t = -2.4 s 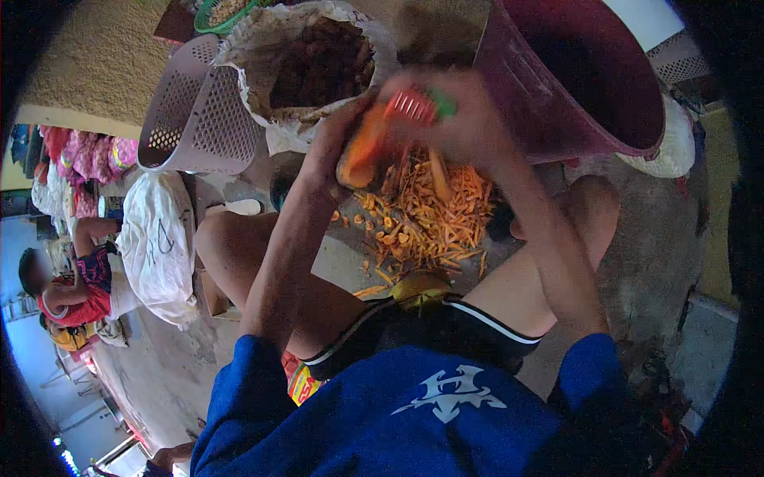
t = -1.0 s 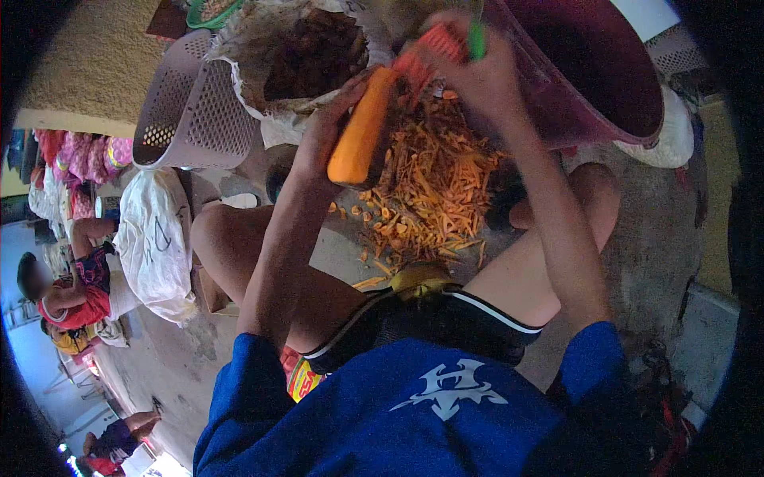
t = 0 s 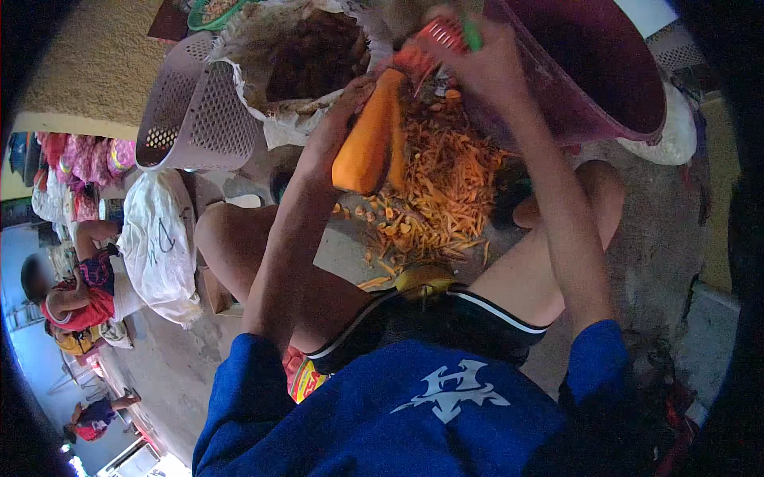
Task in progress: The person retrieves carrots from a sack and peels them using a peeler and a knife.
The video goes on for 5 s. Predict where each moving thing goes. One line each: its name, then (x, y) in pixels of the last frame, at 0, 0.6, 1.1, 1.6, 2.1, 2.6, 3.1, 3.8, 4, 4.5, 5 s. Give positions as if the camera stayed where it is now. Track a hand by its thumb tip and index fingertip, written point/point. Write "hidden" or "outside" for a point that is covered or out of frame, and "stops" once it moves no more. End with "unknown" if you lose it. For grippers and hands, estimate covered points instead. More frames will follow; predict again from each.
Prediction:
large thick carrot: (368, 136) (349, 134) (367, 140) (366, 136) (360, 132) (366, 142) (368, 136) (361, 141) (367, 139) (354, 144) (367, 141)
orange-red peeler: (427, 48) (379, 122) (429, 53) (444, 34) (395, 129) (448, 30) (440, 40) (413, 79) (436, 49) (391, 134) (409, 77)
green-handled knife: (470, 33) (419, 110) (472, 39) (500, 20) (445, 128) (491, 12) (485, 23) (454, 69) (490, 29) (444, 125) (451, 63)
left hand: (363, 88)/(384, 82) (350, 86)/(368, 84) (361, 88)/(384, 88) (363, 85)/(384, 86) (359, 82)/(382, 84) (366, 86)/(387, 92) (364, 82)/(385, 86) (363, 82)/(386, 83) (358, 89)/(380, 90) (357, 86)/(382, 84) (363, 86)/(387, 88)
right hand: (421, 64)/(434, 37) (393, 95)/(395, 63) (420, 57)/(432, 33) (428, 44)/(438, 19) (395, 102)/(401, 68) (441, 26)/(458, 11) (424, 48)/(435, 23) (412, 77)/(419, 45) (412, 66)/(421, 36) (393, 109)/(396, 71) (412, 82)/(413, 49)

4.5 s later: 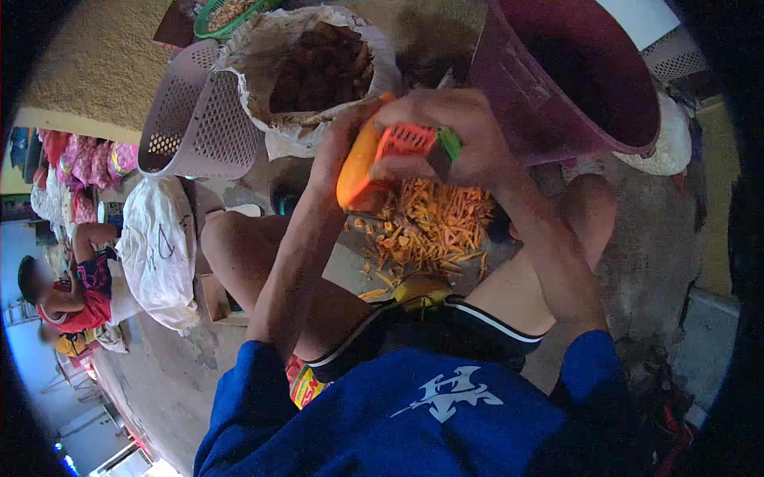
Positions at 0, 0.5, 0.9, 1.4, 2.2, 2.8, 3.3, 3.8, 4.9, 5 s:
large thick carrot: (359, 157) (371, 155) (372, 158) (383, 153) (352, 90) (367, 105) (352, 143) (580, 16) hidden hidden
slender carrot: hidden hidden hidden hidden hidden hidden hidden hidden (337, 55) (317, 64)
orange-red peeler: (396, 149) (415, 94) (430, 85) (460, 48) (423, 119) (417, 141) (459, 150) (442, 151) (473, 151) (472, 155)
green-handled knife: (448, 142) (456, 81) (472, 73) (505, 32) (432, 82) (407, 106) (453, 106) (424, 119) (468, 121) (463, 122)
left hand: (364, 101)/(387, 100) (369, 101)/(392, 103) (370, 97)/(393, 97) (379, 104)/(399, 108) (355, 95)/(356, 88) (374, 113)/(364, 102) (304, 157)/(348, 125) outside (323, 43)/(329, 43) (306, 44)/(320, 44)
right hand: (399, 125)/(403, 88) (418, 99)/(419, 67) (424, 87)/(429, 60) (454, 41)/(470, 30) (426, 103)/(431, 78) (413, 125)/(408, 102) (448, 132)/(460, 120) (444, 150)/(455, 125) (480, 134)/(482, 116) (478, 136)/(480, 119)

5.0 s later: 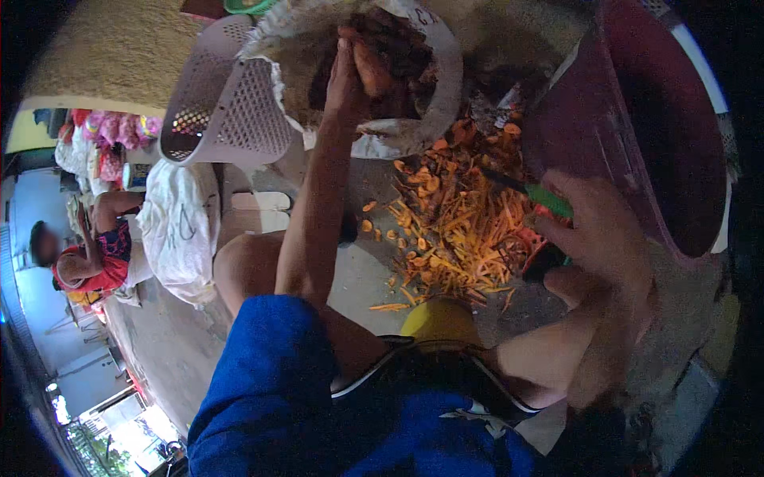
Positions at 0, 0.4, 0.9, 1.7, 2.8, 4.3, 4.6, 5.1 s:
slender carrot: (368, 66) (427, 91) (413, 170) (442, 184) (425, 195) (425, 206) (413, 207) (426, 200)
orange-red peeler: (534, 238) (501, 186) (513, 166) (526, 108) (479, 149) (501, 136) (457, 196) (547, 106)
green-handled knife: (535, 193) (517, 131) (541, 123) (588, 106) (535, 146) (559, 137) (520, 190) (617, 117)
left hand: (355, 39)/(373, 40) (459, 113)/(439, 97) (425, 148)/(422, 120) (436, 128)/(452, 115) (439, 139)/(467, 131) (437, 143)/(462, 130) (431, 137)/(457, 130) (438, 144)/(465, 132)
right hand: (547, 220)/(554, 193) (510, 166)/(523, 138) (520, 143)/(531, 129) (519, 105)/(540, 71) (481, 157)/(493, 119) (501, 142)/(525, 99) (474, 170)/(492, 125) (531, 119)/(553, 88)

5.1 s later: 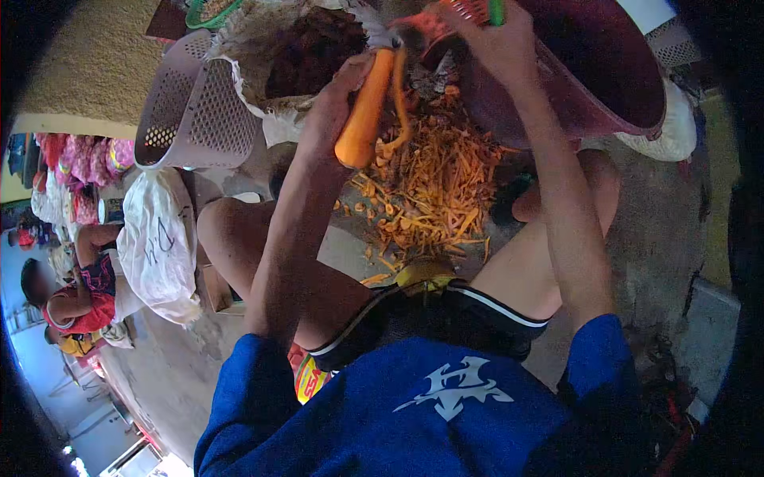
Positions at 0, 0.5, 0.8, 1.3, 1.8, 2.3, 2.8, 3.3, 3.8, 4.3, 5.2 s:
slender carrot: (364, 110) (357, 108) (360, 108) (370, 114) (373, 112) (358, 119) (363, 123) (365, 117) (354, 125) (394, 115) (398, 84)
orange-red peeler: (439, 21) (393, 65) (408, 64) (409, 62) (451, 17) (414, 61) (398, 86) (445, 37) (382, 102) (461, 31) (463, 17)
green-handled knife: (495, 11) (436, 34) (451, 45) (453, 47) (503, 3) (456, 41) (443, 67) (500, 9) (429, 65) (509, 12) (510, 10)
left hand: (361, 60)/(383, 56) (357, 55)/(375, 54) (364, 63)/(380, 58) (362, 65)/(381, 60) (370, 62)/(390, 63) (363, 63)/(381, 63) (370, 68)/(390, 67) (373, 57)/(393, 60) (361, 59)/(384, 55) (376, 71)/(377, 66) (400, 107)/(382, 87)
right hand: (426, 30)/(443, 11) (397, 47)/(418, 15) (405, 70)/(411, 33) (398, 72)/(407, 34) (439, 21)/outside (405, 71)/(412, 35) (406, 79)/(410, 37) (434, 31)/(448, 6) (382, 95)/(392, 47) (457, 11)/outside (455, 1)/outside

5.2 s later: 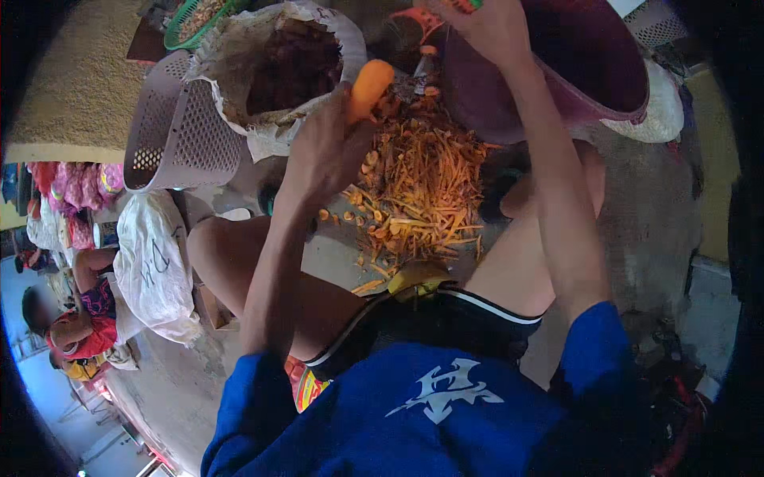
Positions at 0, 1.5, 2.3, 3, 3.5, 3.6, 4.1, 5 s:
slender carrot: (368, 92) (393, 46) hidden hidden hidden hidden hidden hidden
orange-red peeler: (427, 17) (433, 140) (464, 25) (462, 23) (451, 37) (453, 37) (464, 37) (468, 30)
green-handled knife: (475, 4) (414, 100) outside outside (514, 5) (514, 4) (518, 8) (528, 2)
left hand: (370, 115)/(352, 96) (419, 63)/(408, 46) (318, 89)/(312, 86) (323, 78)/(306, 74) (334, 77)/(326, 75) (337, 78)/(328, 77) (343, 74)/(330, 74) (328, 84)/(336, 75)
right hand: (417, 1)/outside (426, 118)/(437, 102) (488, 9)/outside (488, 6)/outside (478, 16)/(467, 7) (479, 16)/(469, 9) (484, 16)/(469, 7) (499, 12)/(485, 3)

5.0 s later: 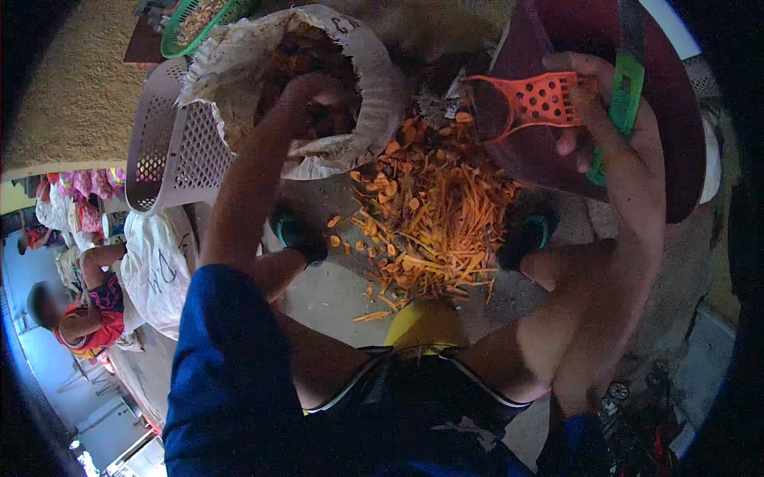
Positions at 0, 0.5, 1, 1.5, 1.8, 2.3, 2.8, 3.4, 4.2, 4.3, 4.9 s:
long dirty carrot: hidden (190, 76) (260, 119) (301, 96) (308, 91) (352, 124) (352, 160) (348, 156) (351, 166) stops
orange-red peeler: (531, 101) (492, 110) (441, 161) (424, 165) (431, 158) (424, 158) (403, 152) (405, 186) (407, 182) (409, 174) (406, 192)
green-handled knife: (627, 86) (573, 76) (453, 120) (426, 127) (442, 109) (425, 116) (411, 112) (389, 145) (394, 144) (397, 138) (395, 152)
left hand: (332, 115)/(342, 102) (189, 92)/(199, 79) (259, 111)/(257, 98) (241, 108)/(274, 99) (239, 128)/(279, 115) (314, 158)/(346, 162) (319, 179)/(354, 184) (310, 188)/(345, 194) (332, 255)/(328, 185) (332, 254)/(330, 185) (324, 193)/(341, 179)
right hand: (584, 89)/(562, 62) (536, 93)/(513, 68) (462, 145)/(441, 117) (444, 153)/(436, 124) (447, 134)/(439, 110) (444, 142)/(443, 106) (443, 134)/(447, 120) (408, 161)/(424, 146) (421, 170)/(432, 152) (428, 159)/(442, 145) (424, 177)/(433, 156)

